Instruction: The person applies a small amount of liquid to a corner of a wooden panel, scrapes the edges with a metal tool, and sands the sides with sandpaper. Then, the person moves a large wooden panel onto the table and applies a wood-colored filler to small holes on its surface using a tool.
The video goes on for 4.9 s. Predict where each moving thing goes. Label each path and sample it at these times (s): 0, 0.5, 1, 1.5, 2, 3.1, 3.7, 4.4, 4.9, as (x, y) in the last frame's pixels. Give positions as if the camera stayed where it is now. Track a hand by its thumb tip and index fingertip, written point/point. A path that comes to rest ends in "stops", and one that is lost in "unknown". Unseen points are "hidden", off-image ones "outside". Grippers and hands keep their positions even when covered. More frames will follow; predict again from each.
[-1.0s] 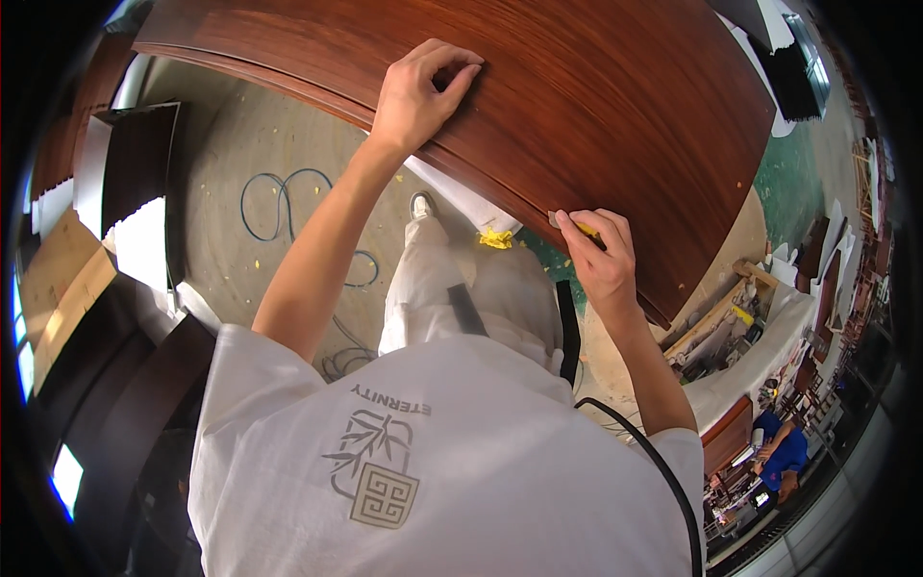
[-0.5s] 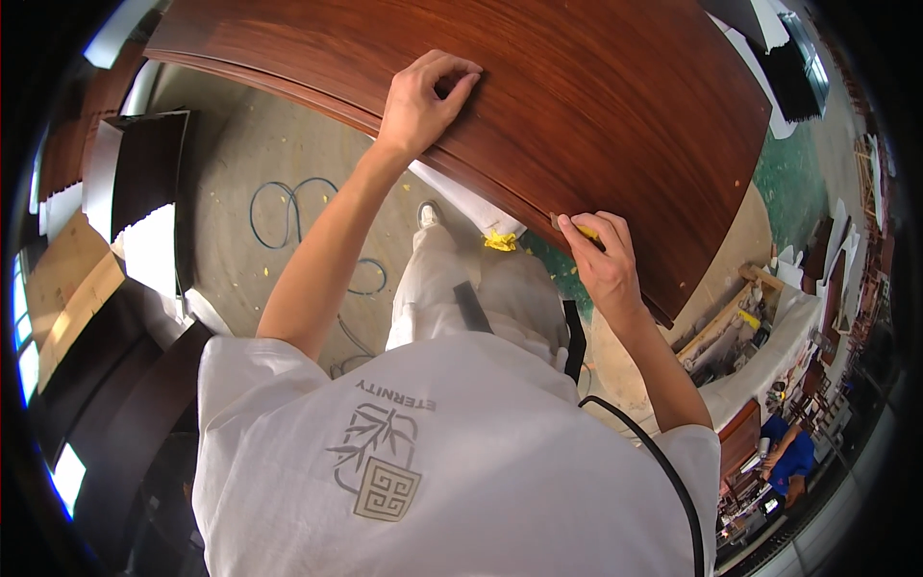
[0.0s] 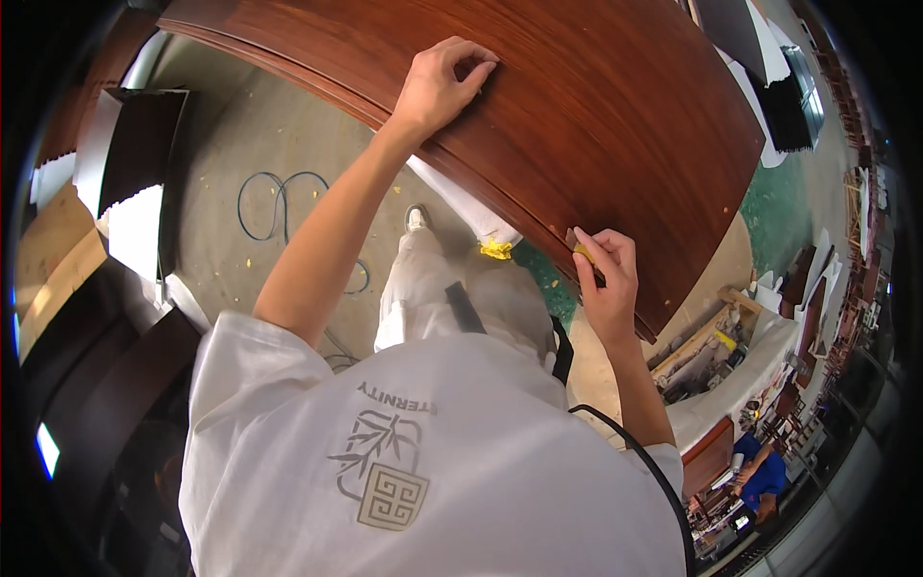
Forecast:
right hand: (582, 253)/(580, 230) (583, 245)/(568, 227) (577, 242)/(562, 223) (575, 252)/(563, 228) (584, 266)/(567, 237) (575, 265)/(580, 246) (570, 255)/(573, 238) (575, 261)/(580, 247) (571, 254)/(577, 250)

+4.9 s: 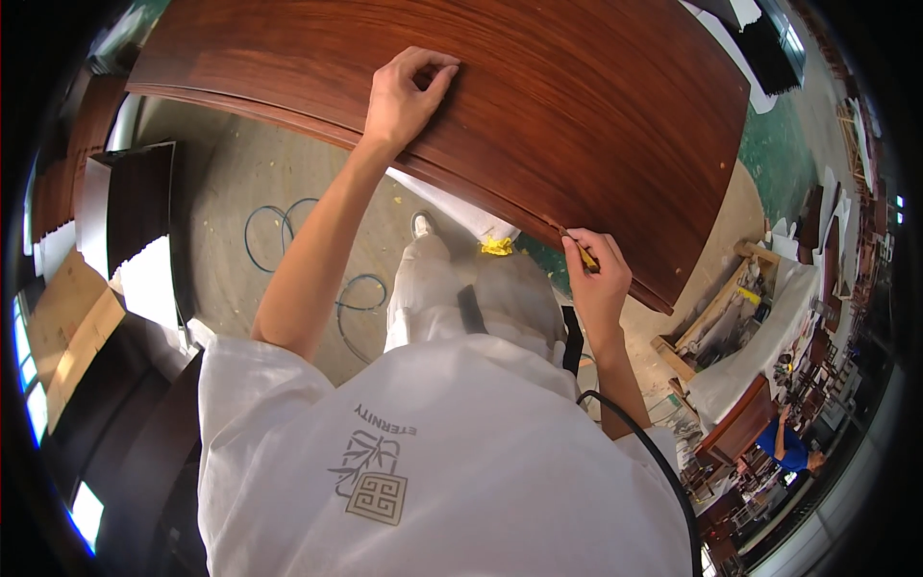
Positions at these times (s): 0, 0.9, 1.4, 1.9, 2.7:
small yellow-handled metal scraper: (581, 252) (588, 244) (587, 243) (580, 238) (579, 233)
right hand: (570, 238)/(575, 233) (579, 235)/(581, 233) (577, 233)/(583, 237) (565, 222)/(573, 227) (572, 225)/(566, 213)

